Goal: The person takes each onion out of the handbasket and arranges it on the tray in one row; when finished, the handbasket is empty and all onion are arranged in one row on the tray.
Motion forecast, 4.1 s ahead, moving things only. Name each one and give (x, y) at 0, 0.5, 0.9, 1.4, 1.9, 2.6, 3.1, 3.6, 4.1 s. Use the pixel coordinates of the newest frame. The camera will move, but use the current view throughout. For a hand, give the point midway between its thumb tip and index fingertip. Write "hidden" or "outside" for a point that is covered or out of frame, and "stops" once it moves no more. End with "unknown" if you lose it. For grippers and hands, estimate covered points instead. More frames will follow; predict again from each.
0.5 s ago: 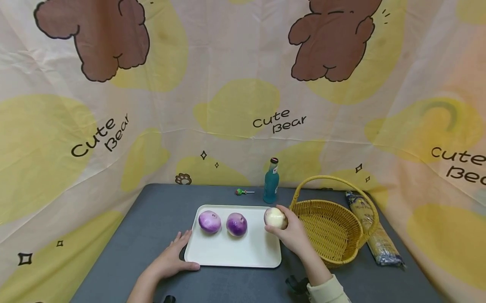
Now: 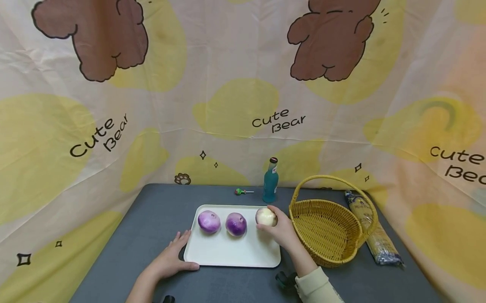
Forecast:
white onion: (266, 218) (263, 220) (260, 222) stops
right hand: (260, 216) (257, 218) (254, 220) (254, 221) (254, 219) (255, 221) (257, 217) (265, 207) (284, 200)

